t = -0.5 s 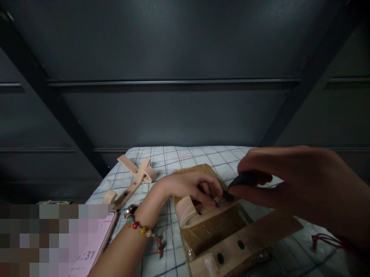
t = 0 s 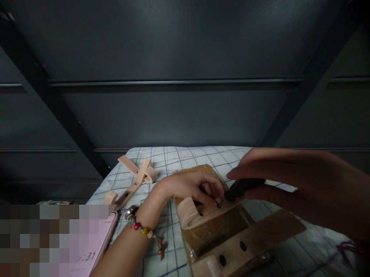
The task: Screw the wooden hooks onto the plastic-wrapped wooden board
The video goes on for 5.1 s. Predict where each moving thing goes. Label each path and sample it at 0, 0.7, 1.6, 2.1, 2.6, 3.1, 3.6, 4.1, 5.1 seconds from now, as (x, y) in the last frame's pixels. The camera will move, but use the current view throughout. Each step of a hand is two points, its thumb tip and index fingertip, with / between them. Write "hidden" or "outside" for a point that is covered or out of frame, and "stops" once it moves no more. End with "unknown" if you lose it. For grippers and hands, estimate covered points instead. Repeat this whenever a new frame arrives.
black-handled screwdriver: (238, 189) (237, 189) (234, 186) (230, 179) (239, 180) (244, 201) (239, 185) (232, 187) (238, 181)
right hand: (240, 184)/(233, 193) (235, 190)/(221, 190) (233, 186)/(227, 183) (222, 174)/(225, 181) (227, 176)/(239, 182) (245, 204)/(234, 205) (232, 186)/(238, 186) (223, 192)/(218, 190) (219, 182)/(234, 183)

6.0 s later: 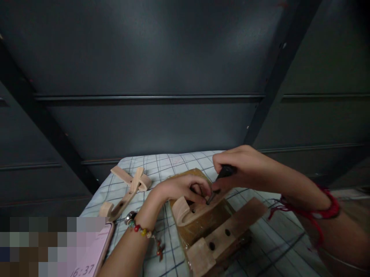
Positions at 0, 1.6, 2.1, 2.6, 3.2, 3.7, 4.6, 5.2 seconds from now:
black-handled screwdriver: (221, 178) (206, 184) (212, 179) (209, 179) (214, 180) (216, 181) (213, 181) (213, 183)
right hand: (210, 182)/(223, 178) (198, 193)/(197, 183) (211, 176)/(194, 167) (208, 179)/(199, 173) (209, 180)/(204, 179) (211, 185)/(211, 181) (211, 184)/(202, 178) (216, 179)/(206, 181)

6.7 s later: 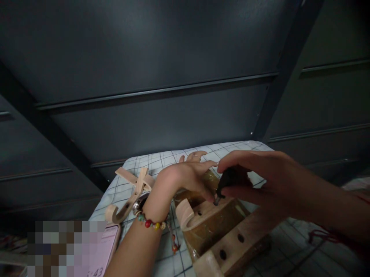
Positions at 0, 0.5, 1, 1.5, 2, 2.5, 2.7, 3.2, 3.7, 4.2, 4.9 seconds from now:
left hand: (213, 205)/(219, 175) (216, 210)/(215, 197) (214, 210)/(217, 196) (214, 209)/(221, 191) (215, 209)/(221, 190) (216, 210)/(220, 192) (214, 209)/(220, 190) (215, 208)/(221, 189) (214, 207)/(219, 191) stops
right hand: (221, 188)/(213, 181) (228, 183)/(202, 185) (216, 186)/(204, 183) (214, 188)/(222, 185) (222, 187)/(221, 186) (231, 185)/(207, 181) (218, 187)/(227, 192) (236, 184)/(214, 181) (216, 180)/(209, 174) (215, 181)/(221, 186) (220, 180)/(212, 181)

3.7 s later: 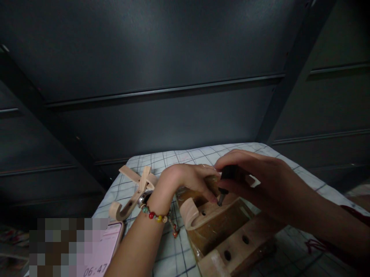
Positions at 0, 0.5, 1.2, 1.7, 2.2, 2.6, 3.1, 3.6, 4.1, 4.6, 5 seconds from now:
black-handled screwdriver: (227, 179) (232, 180) (230, 179) (237, 179) (235, 179) (231, 182) (234, 179) (236, 178) (231, 182) (229, 182) (231, 177)
right hand: (221, 179)/(215, 173) (220, 180)/(226, 185) (225, 179)/(217, 179) (221, 179)/(234, 187) (228, 181)/(229, 181) (236, 181)/(213, 182) (223, 181)/(222, 182) (224, 181)/(228, 180) (233, 181)/(219, 179) (234, 185)/(212, 176) (224, 177)/(219, 177)

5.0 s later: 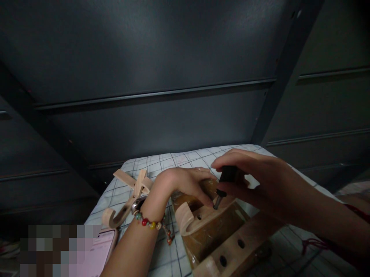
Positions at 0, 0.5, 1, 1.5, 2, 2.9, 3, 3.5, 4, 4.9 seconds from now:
black-handled screwdriver: (226, 181) (229, 184) (233, 184) (226, 188) (226, 187) (233, 186) (228, 182) (234, 184) (230, 185) (229, 182)
right hand: (219, 181)/(214, 181) (217, 183)/(224, 189) (220, 187)/(225, 186) (233, 182)/(210, 184) (224, 187)/(220, 191) (221, 191)/(232, 195) (220, 185)/(218, 185) (216, 187)/(233, 191) (231, 184)/(223, 191) (216, 185)/(234, 190)

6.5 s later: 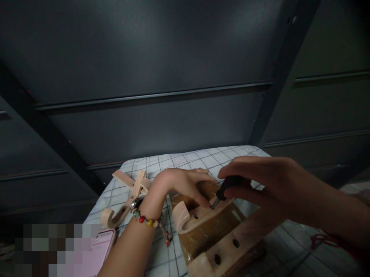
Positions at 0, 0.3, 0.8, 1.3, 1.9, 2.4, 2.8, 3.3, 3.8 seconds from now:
black-handled screwdriver: (227, 186) (223, 188) (220, 186) (220, 181) (211, 186) (229, 183) (281, 154) (267, 175) (207, 170)
left hand: (210, 212)/(218, 192) (209, 212)/(215, 195) (210, 211)/(215, 199) (211, 211)/(216, 194) (213, 209)/(217, 196) (212, 211)/(217, 193) (214, 215)/(216, 189) (200, 193)/(203, 182) (188, 233)/(184, 212)
right hand: (222, 185)/(220, 189) (232, 186)/(204, 180) (207, 184)/(211, 186) (215, 179)/(205, 174) (215, 185)/(199, 181) (213, 180)/(232, 191) (274, 140)/(282, 155) (250, 171)/(254, 176) (204, 168)/(198, 160)

